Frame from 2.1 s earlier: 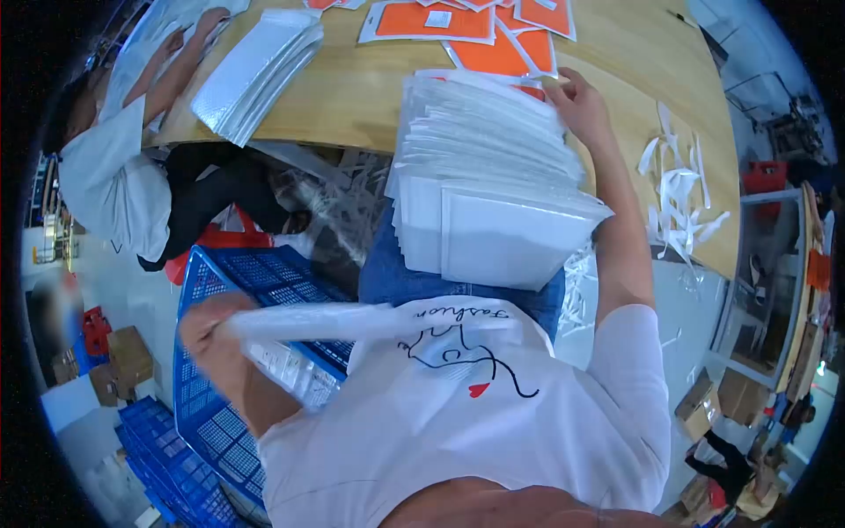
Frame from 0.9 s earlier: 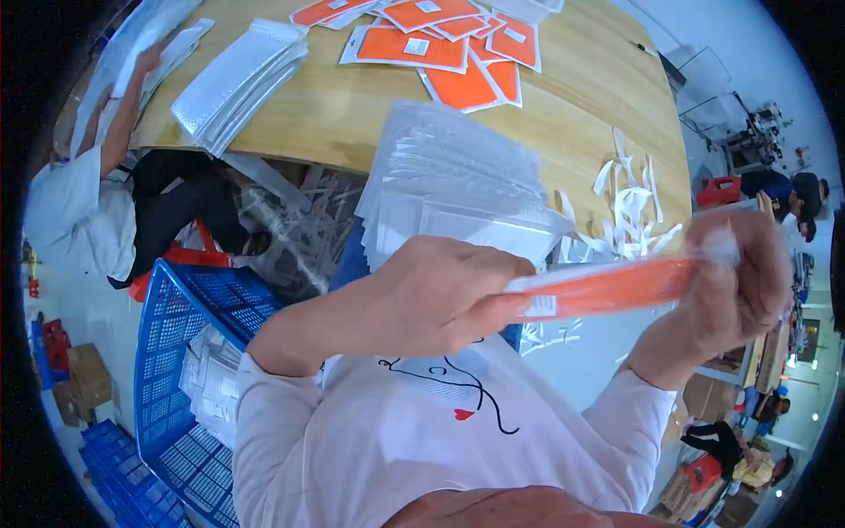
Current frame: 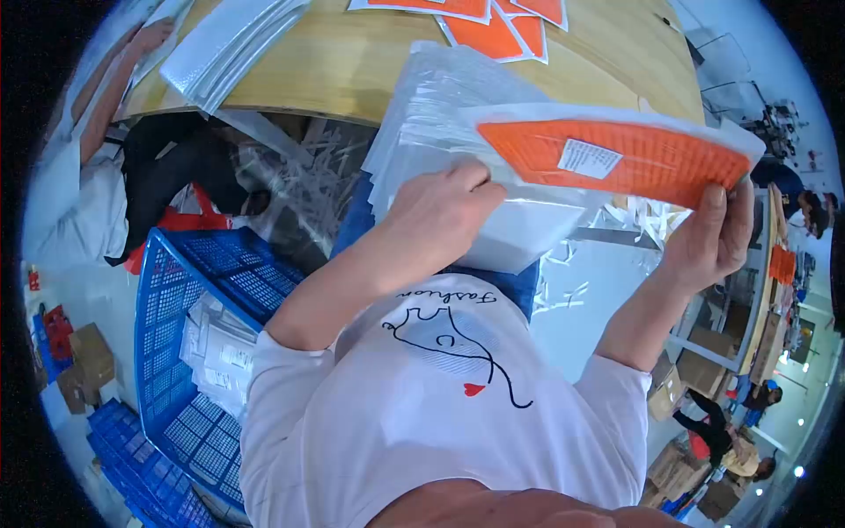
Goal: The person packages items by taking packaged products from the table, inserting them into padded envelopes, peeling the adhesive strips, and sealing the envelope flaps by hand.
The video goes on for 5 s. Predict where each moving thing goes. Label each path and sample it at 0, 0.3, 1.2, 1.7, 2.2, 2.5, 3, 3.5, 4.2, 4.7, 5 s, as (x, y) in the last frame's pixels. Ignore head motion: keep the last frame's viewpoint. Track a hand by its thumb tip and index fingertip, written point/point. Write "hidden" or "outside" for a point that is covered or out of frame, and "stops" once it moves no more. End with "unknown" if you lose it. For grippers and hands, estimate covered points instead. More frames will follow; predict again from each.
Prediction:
orange product packet: (614, 156) (571, 200) hidden hidden hidden hidden hidden hidden hidden hidden hidden
white padded envelope: (512, 228) (499, 243) (466, 216) (479, 222) (491, 220) (494, 223) (478, 216) (467, 237) (389, 257) (230, 344) hidden
white adhesive backing strip: hidden hidden hidden (476, 188) (595, 165) hidden hidden hidden hidden hidden hidden
orange product packet: (482, 33) (482, 33) (482, 33) (482, 33) (482, 33) (482, 33) (482, 33) (482, 33) (482, 33) (477, 23) (587, 15)
left hand: (476, 208)/(491, 197) (453, 217)/(469, 194) (435, 196)/(442, 194) (448, 214)/(451, 193) (423, 188)/(429, 173) (418, 189)/(423, 173) (424, 202)/(426, 185) (405, 227)/(434, 211) (291, 254)/(292, 235) (191, 335)/(185, 321) (417, 223)/(429, 201)
right hand: (716, 198)/(744, 177) (649, 197)/(663, 161) (460, 246)/(461, 216) (494, 201)/(491, 182) (582, 218)/(584, 194) (536, 229)/(542, 195) (544, 223)/(546, 204) (535, 244)/(529, 231) (609, 115)/(598, 108) (504, 40)/(496, 23) (670, 38)/(666, 29)

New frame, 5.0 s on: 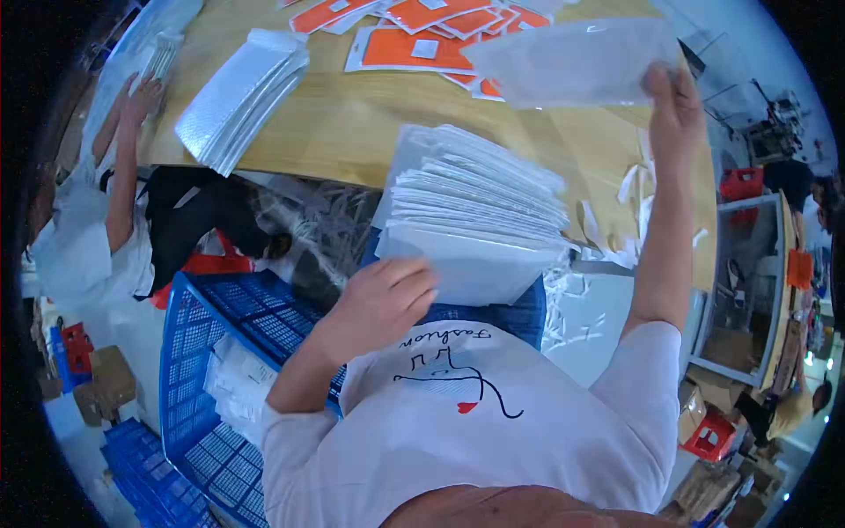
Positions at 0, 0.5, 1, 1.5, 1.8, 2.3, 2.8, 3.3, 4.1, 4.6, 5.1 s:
orange product packet: (574, 63) (608, 183) (551, 276) (435, 234) hidden hidden hidden hidden hidden hidden hidden
white padded envelope: (469, 267) (482, 284) (448, 334) (436, 288) (421, 297) (413, 316) (432, 292) (437, 304) (460, 309) (190, 398) (229, 370)
white adhesive backing strip: hidden hidden hidden hidden hidden (390, 268) (634, 217) hidden hidden hidden hidden
orange product packet: (526, 41) (526, 41) (526, 41) (526, 41) (526, 41) (526, 41) (526, 41) (526, 41) (526, 41) (500, 48) (644, 65)
left hand: (421, 293)/(430, 275) (458, 249)/(462, 239) (392, 273)/(382, 261) (375, 249)/(398, 254) (394, 273)/(403, 274) (417, 292)/(416, 270) (400, 278)/(401, 258) (381, 298)/(399, 280) (384, 312)/(390, 296) (159, 422)/(147, 412) (433, 257)/(438, 244)
right hand: (657, 78)/(654, 66) (743, 227)/(758, 205) (660, 259)/(677, 214) (494, 312)/(510, 272) (442, 310)/(437, 284) (409, 288)/(400, 273) (624, 239)/(624, 221) (513, 279)/(504, 274) (591, 230)/(579, 219) (514, 82)/(509, 61) (735, 107)/(744, 99)

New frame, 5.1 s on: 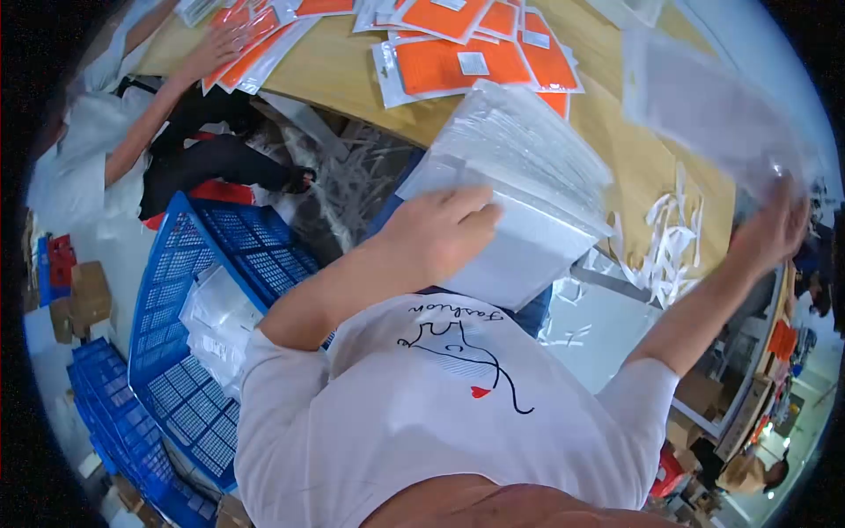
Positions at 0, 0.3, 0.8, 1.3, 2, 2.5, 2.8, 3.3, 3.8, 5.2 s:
orange product packet: (713, 112) (671, 241) (613, 294) (478, 223) hidden hidden hidden hidden hidden hidden
white padded envelope: (512, 248) (527, 273) (516, 311) (477, 264) (461, 258) (446, 274) (457, 267) (476, 264) (477, 272) (178, 337)
white adhesive backing strip: hidden hidden hidden hidden hidden (445, 221) (623, 224) hidden hidden hidden
left hand: (478, 234)/(487, 221) (499, 223)/(507, 216) (485, 251)/(494, 235) (438, 213)/(444, 229) (446, 240)/(455, 237) (461, 251)/(468, 233) (443, 234)/(447, 216) (428, 250)/(438, 231) (409, 256)/(438, 244) (143, 351)/(129, 336)
right hand: (786, 184)/(794, 179) (773, 280)/(788, 269) (688, 270)/(709, 241) (549, 284)/(576, 250) (480, 269)/(472, 245) (461, 243)/(455, 223) (693, 234)/(691, 224) (541, 261)/(559, 217) (544, 267)/(543, 261) (412, 93)/(395, 57)

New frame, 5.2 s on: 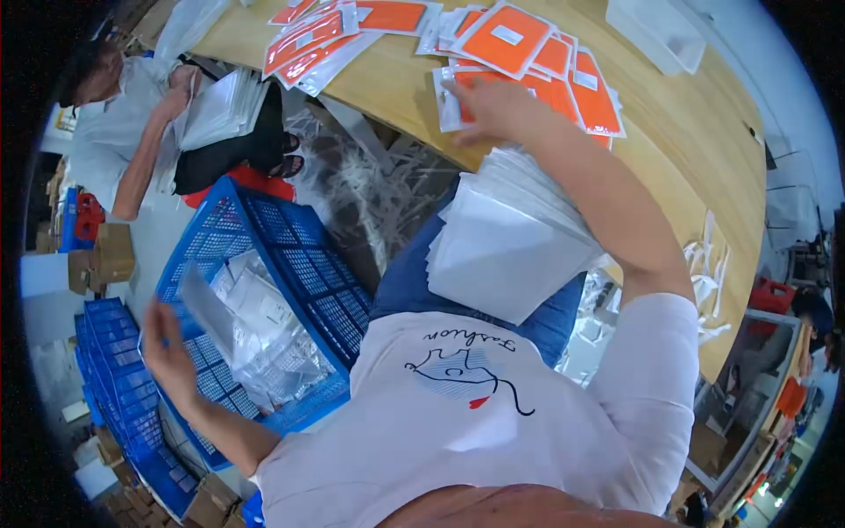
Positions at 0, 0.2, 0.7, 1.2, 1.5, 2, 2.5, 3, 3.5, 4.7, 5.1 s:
white padded envelope: (207, 310) (237, 306) hidden hidden hidden hidden hidden hidden hidden hidden hidden
orange product packet: (508, 100) (508, 80) (683, 213) (617, 238) (546, 277) (522, 289) (503, 244) hidden hidden hidden hidden
white padded envelope: (512, 261) (512, 261) (508, 281) (530, 310) (494, 306) (495, 311) (493, 282) (488, 281) (514, 285) (516, 284) (518, 299)
left hand: (168, 315)/(157, 298) (334, 293)/(338, 276) (500, 232)/(508, 225) (499, 296)/(509, 274) (466, 262)/(480, 252) (475, 246)/(500, 252) (473, 224)/(502, 229) (488, 251)/(502, 248) (461, 248)/(484, 239) (483, 270)/(496, 258) (473, 292)/(488, 280)
right hand: (465, 121)/(452, 84) (497, 81)/(482, 63) (813, 256)/(822, 238) (692, 274)/(716, 258) (586, 332)/(594, 306) (564, 338)/(558, 314) (585, 296)/(601, 279) (511, 293)/(516, 270) (491, 307)/(492, 292) (676, 332)/(674, 327) (624, 270)/(617, 245)

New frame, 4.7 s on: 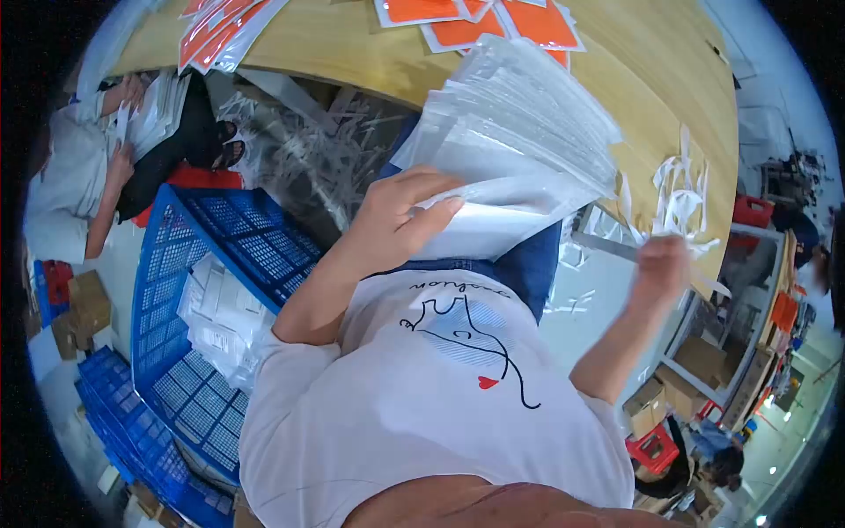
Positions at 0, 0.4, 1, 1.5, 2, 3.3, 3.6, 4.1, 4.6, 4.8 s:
white padded envelope: (488, 219) (493, 236) (469, 228) (480, 225) (228, 294) (216, 324) hidden hidden hidden hidden
orange product packet: (541, 20) (541, 20) (541, 20) (541, 20) (540, 10) (616, 138) (596, 199) (467, 169) hidden hidden
white padded envelope: hidden (493, 164) (493, 164) (493, 164) (493, 164) (518, 238) (479, 269) (441, 227) (416, 240) (425, 253)
left hand: (448, 210)/(461, 193) (441, 237)/(456, 221) (413, 223)/(434, 204) (426, 215)/(444, 197) (147, 331)/(134, 313) (468, 215)/(480, 202) (441, 183)/(439, 171) (416, 173)/(418, 197) (437, 201)/(434, 194) (440, 208)/(442, 187)
right hand: (674, 250)/(670, 245) (608, 187)/(595, 161) (554, 227)/(549, 221) (557, 229)/(552, 218) (587, 37)/(580, 22) (737, 167)/(745, 149) (702, 198)/(715, 164) (503, 240)/(510, 204) (467, 218)/(462, 197) (458, 202)/(452, 185)

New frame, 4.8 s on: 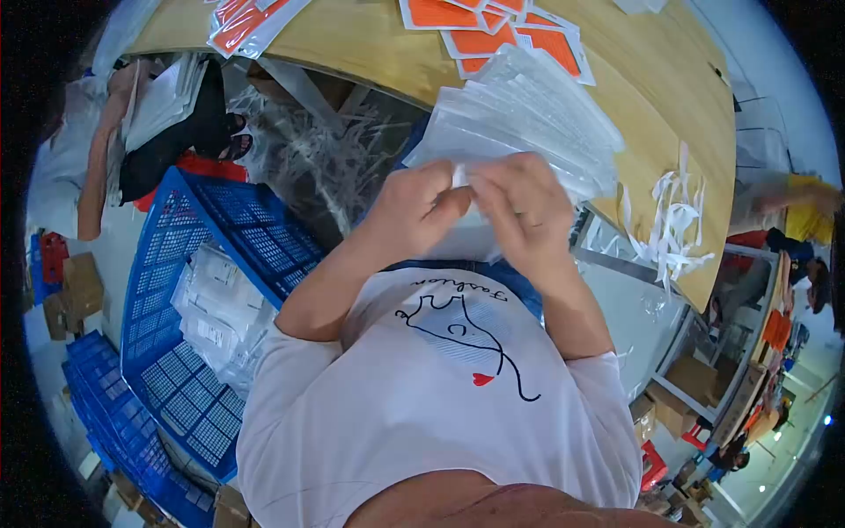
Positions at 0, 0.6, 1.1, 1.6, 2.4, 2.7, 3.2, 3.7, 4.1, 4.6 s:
white padded envelope: (465, 224) (487, 219) (506, 200) (529, 197) (519, 209) (526, 216) (204, 276) (616, 203) hidden hidden
white adhesive backing strip: (461, 174) (470, 180) (559, 222) (625, 203) (628, 206) (628, 206) (628, 206) (628, 206) hidden hidden
orange product packet: (554, 50) (554, 50) (554, 50) (554, 50) (554, 50) (554, 50) (554, 50) (554, 50) (555, 53) (586, 55)
white padded envelope: hidden hidden (495, 160) (495, 160) (495, 160) (495, 160) (495, 160) (495, 160) (531, 186) (518, 195)
left hand: (461, 201)/(463, 182) (475, 202)/(483, 188) (456, 197)/(462, 186) (443, 202)/(455, 189) (444, 217)/(462, 203) (443, 218)/(449, 199) (120, 325)/(112, 303) (364, 210)/(367, 189) (507, 164)/(525, 146) (497, 148)/(507, 125)
right hand: (482, 194)/(478, 177) (486, 208)/(485, 189) (618, 215)/(623, 198) (592, 219)/(604, 202) (561, 227)/(565, 210) (568, 228)/(564, 214) (681, 387)/(641, 302) (711, 384)/(670, 299) (574, 57)/(592, 53) (646, 65)/(637, 59)

